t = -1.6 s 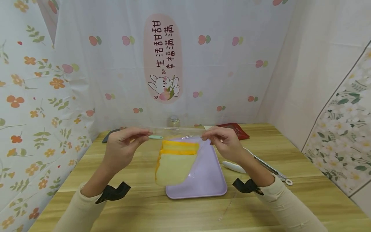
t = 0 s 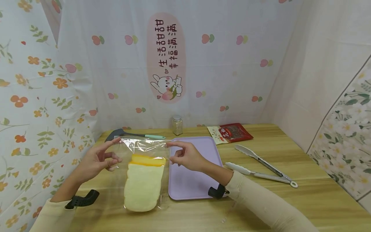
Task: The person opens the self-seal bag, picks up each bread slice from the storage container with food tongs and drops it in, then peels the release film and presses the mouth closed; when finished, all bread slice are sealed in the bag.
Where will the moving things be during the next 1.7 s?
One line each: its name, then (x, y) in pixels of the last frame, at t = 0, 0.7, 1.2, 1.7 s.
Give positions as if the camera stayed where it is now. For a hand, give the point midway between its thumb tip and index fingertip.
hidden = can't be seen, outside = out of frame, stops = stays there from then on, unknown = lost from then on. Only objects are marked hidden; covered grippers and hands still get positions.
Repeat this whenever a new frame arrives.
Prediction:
left hand: (120, 150) (127, 153) (128, 156) (128, 157)

